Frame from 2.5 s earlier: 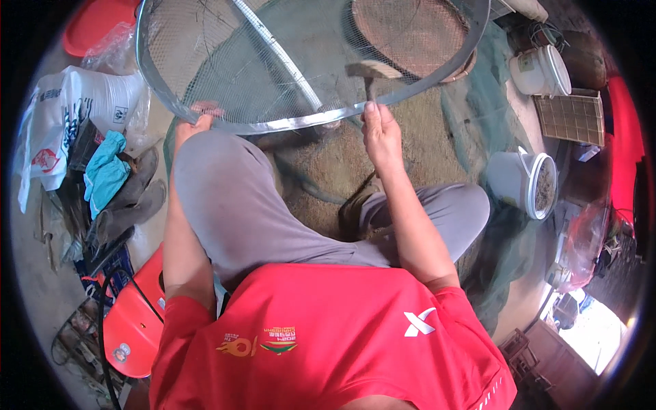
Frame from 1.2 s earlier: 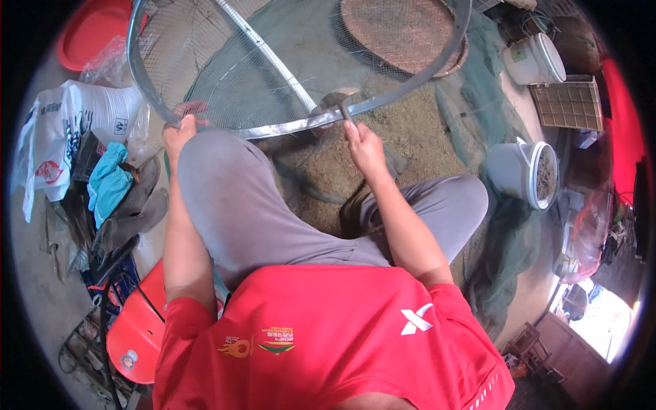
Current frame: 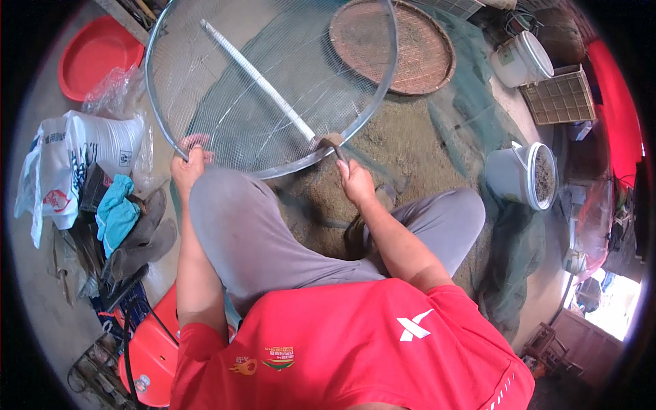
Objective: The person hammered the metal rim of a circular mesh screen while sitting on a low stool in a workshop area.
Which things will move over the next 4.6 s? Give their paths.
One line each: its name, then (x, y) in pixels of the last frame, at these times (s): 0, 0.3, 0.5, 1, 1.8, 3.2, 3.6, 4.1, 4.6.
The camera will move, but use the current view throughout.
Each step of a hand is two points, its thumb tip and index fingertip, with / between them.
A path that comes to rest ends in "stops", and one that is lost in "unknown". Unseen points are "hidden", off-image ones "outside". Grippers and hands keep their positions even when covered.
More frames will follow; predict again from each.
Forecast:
round wire mesh sieve with metal rim: (269, 76) (271, 78) (269, 79) (263, 81) (269, 83) (272, 84) (284, 84) stops
small hammer with wooden handle: (341, 158) (341, 161) (340, 160) (339, 161) (343, 142) (351, 134) (339, 137) (350, 127) (346, 132)
left hand: (195, 148)/(200, 138) (193, 151)/(198, 138) (192, 152)/(196, 139) (218, 155)/(209, 141) (205, 155)/(205, 136) (194, 151)/(192, 135) (195, 151)/(194, 134) (191, 154)/(188, 137) (190, 151)/(188, 134)
right hand: (338, 162)/(348, 171) (337, 164)/(347, 172) (336, 164)/(347, 172) (335, 165)/(344, 170) (344, 152)/(348, 161) (348, 147)/(350, 158) (338, 148)/(343, 156) (346, 142)/(347, 150) (343, 145)/(345, 151)

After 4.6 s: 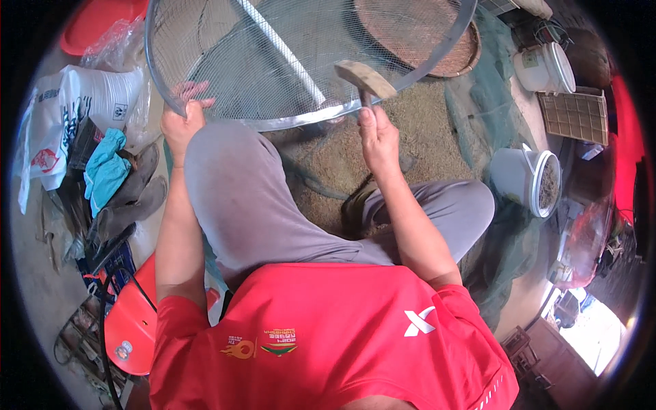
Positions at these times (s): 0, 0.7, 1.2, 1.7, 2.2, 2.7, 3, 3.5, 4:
round wire mesh sieve with metal rim: (303, 43) (303, 38) (342, 38) (327, 33) (331, 32) (319, 30) (283, 22) (258, 18) (259, 14)
small hammer with wooden handle: (366, 101) (357, 124) (351, 123) (361, 113) (363, 115) (360, 115) (411, 102) (441, 125) (428, 121)
left hand: (193, 102)/(193, 84) (230, 97)/(226, 78) (212, 91)/(212, 78) (211, 95)/(212, 82) (206, 94)/(208, 80) (206, 95)/(203, 78) (200, 88)/(199, 76) (179, 85)/(198, 86) (170, 87)/(189, 83)
right hand: (361, 114)/(361, 121) (354, 130)/(360, 139) (353, 129)/(359, 140) (358, 120)/(362, 133) (364, 122)/(366, 134) (358, 120)/(358, 134) (405, 107)/(402, 126) (432, 117)/(431, 131) (419, 112)/(419, 123)

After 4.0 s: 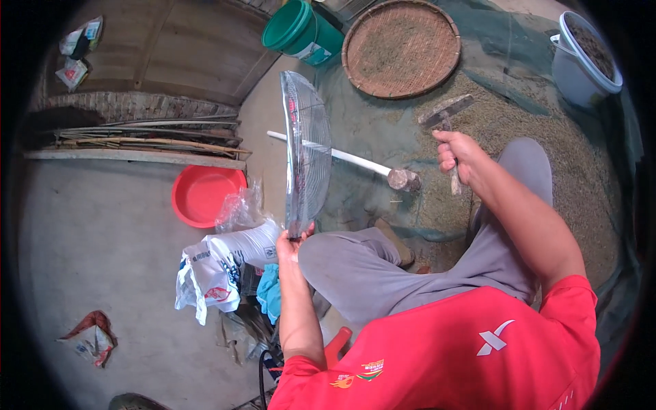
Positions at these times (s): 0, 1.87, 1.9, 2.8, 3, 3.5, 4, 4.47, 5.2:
round wire mesh sieve with metal rim: (305, 154) (316, 147) (317, 147) (322, 147) (319, 143) (320, 135) (313, 131) (314, 143) (316, 154)
small hammer with wooden handle: (448, 131) (448, 131) (448, 131) (447, 133) (447, 134) (443, 136) (449, 137) (456, 138) (445, 152)
left hand: (288, 228)/(300, 220) (294, 223)/(310, 219) (294, 223)/(310, 219) (295, 226)/(310, 223) (294, 223)/(306, 221) (294, 223)/(305, 218) (285, 221)/(292, 213) (264, 215)/(270, 210) (253, 204)/(254, 198)
right hand: (435, 132)/(443, 140) (433, 130)/(443, 137) (433, 129)/(443, 137) (433, 132)/(442, 140) (431, 134)/(439, 142) (429, 137)/(436, 144) (433, 136)/(442, 143) (442, 139)/(452, 147) (437, 156)/(449, 168)

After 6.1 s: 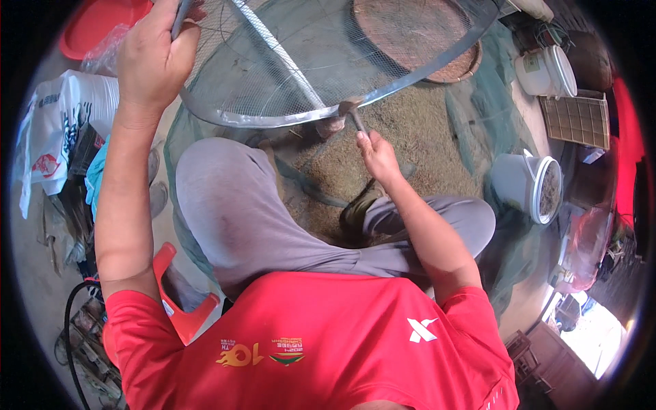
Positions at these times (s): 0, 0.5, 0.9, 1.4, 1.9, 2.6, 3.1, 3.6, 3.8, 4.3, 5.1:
round wire mesh sieve with metal rim: (328, 43) (340, 35) (339, 41) (351, 38) (350, 40) (371, 49) (351, 46) (359, 47) (355, 45) (351, 43) (336, 47)
small hammer with wooden handle: (359, 123) (360, 115) (364, 119) (355, 125) (353, 122) (354, 126) (368, 102) (368, 110) (367, 105) (357, 113) (363, 87)
left hand: (186, 21)/(189, 5) (192, 30)/outside (176, 34)/outside (192, 41)/(204, 1) (195, 37)/outside (219, 87)/(216, 61) (194, 97)/(194, 69) (195, 98)/(196, 73) (196, 95)/(197, 70) (199, 91)/(190, 63) (185, 112)/(175, 84)
right hand: (359, 134)/(368, 146) (359, 123)/(364, 134) (360, 125)/(366, 132) (355, 127)/(363, 136) (351, 131)/(360, 139) (351, 133)/(359, 142) (359, 117)/(362, 124) (361, 115)/(364, 119) (366, 111)/(370, 125) (356, 121)/(363, 135) (355, 105)/(357, 114)

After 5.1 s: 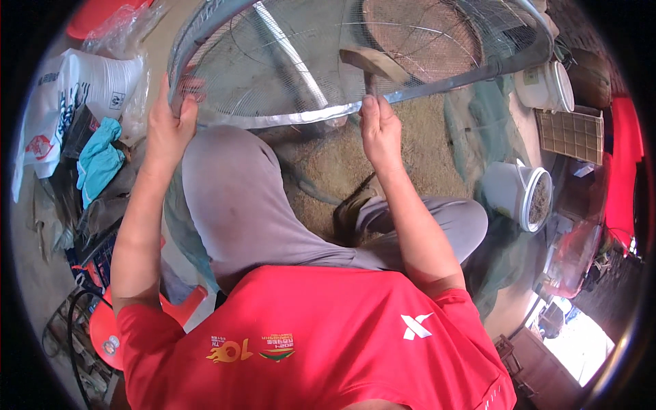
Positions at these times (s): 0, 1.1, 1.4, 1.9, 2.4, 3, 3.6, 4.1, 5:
round wire mesh sieve with metal rim: (351, 47) (361, 50) (359, 44) (335, 41) (360, 52) (329, 39) (334, 44) (308, 44) (314, 43)
small hammer with wooden handle: (371, 89) (359, 125) (358, 125) (371, 114) (360, 119) (352, 116) (366, 99) (353, 124) (353, 122)
left hand: (190, 99)/(183, 68) (203, 92)/(198, 64) (235, 109)/(232, 97) (239, 117)/(244, 109) (233, 116)/(237, 107) (224, 125)/(228, 114) (222, 122)/(222, 112) (219, 120)/(215, 110) (220, 117)/(219, 103)
right hand: (362, 106)/(362, 115) (356, 131)/(363, 142) (354, 131)/(361, 142) (364, 122)/(366, 133) (363, 121)/(366, 129) (355, 120)/(359, 132) (365, 108)/(366, 118) (351, 128)/(355, 137) (351, 127)/(357, 139)

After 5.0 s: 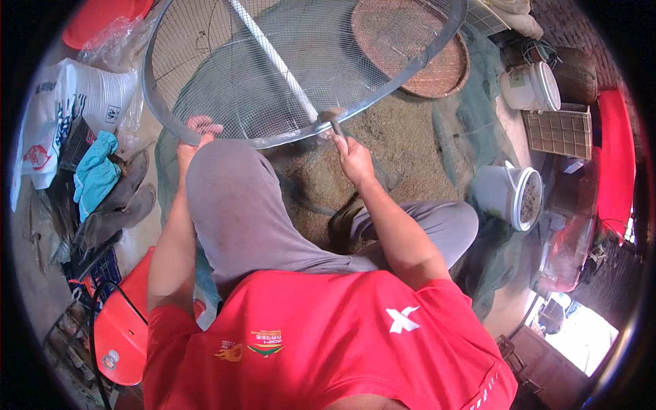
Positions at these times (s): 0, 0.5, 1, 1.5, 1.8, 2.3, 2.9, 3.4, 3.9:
round wire mesh sieve with metal rim: (297, 55) (311, 53) (311, 52) (305, 54) (323, 48) (320, 52) (293, 59) (300, 59) (324, 54)
small hammer with wooden handle: (338, 131) (340, 126) (340, 117) (353, 113) (345, 122) (344, 121) (345, 118) (340, 137) (335, 139)
left hand: (209, 132)/(208, 119) (211, 131)/(209, 117) (211, 131)/(210, 117) (199, 133)/(198, 120) (195, 121)/(195, 107) (195, 121)/(197, 106) (188, 135)/(190, 121) (194, 126)/(191, 116) (223, 124)/(223, 112)
right hand: (337, 136)/(343, 147) (341, 131)/(347, 144) (344, 127)/(351, 140) (352, 121)/(354, 138) (345, 128)/(352, 140) (344, 126)/(349, 138) (347, 129)/(349, 140) (338, 144)/(344, 153) (337, 145)/(343, 153)

